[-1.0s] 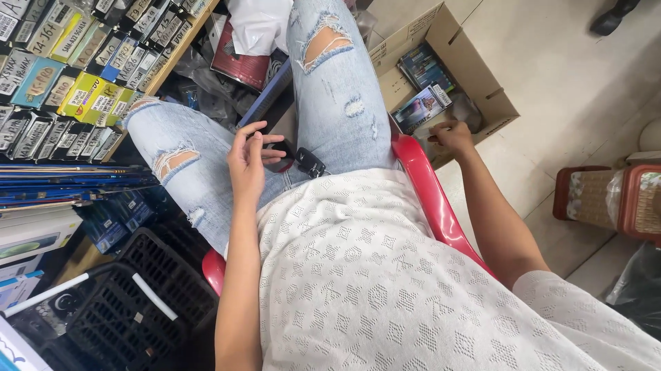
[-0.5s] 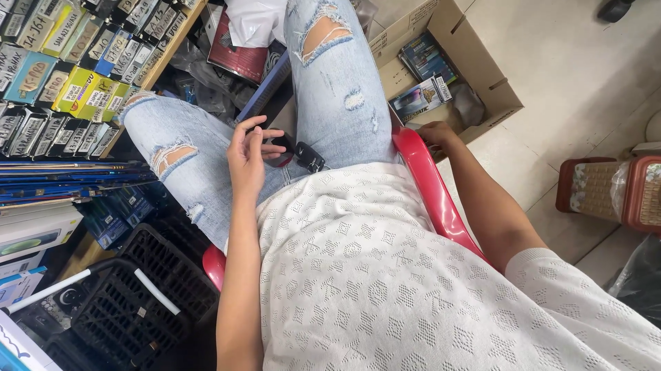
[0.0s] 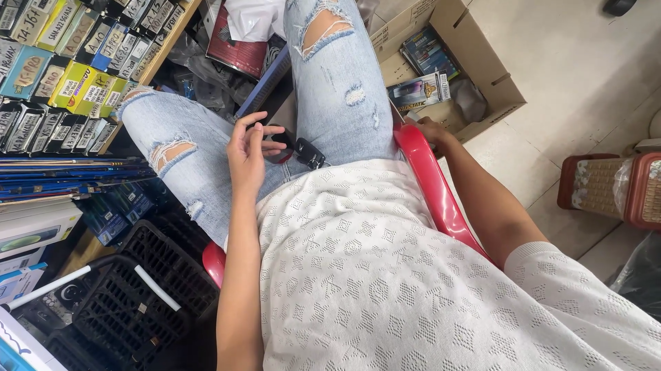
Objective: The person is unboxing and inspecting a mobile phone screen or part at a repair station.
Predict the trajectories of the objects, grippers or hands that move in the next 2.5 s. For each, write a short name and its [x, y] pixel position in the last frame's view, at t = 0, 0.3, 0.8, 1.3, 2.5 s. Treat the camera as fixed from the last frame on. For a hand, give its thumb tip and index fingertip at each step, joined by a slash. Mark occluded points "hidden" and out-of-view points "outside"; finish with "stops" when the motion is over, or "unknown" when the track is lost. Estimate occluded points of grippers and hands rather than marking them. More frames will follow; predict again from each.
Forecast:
left hand: [257, 126]/[266, 115] [260, 125]/[269, 115] [259, 128]/[269, 118] [265, 127]/[275, 120] [290, 126]/[297, 112]
right hand: [402, 116]/[417, 122] [403, 121]/[416, 120] [404, 129]/[403, 123] [408, 138]/[410, 130] [483, 85]/[478, 57]

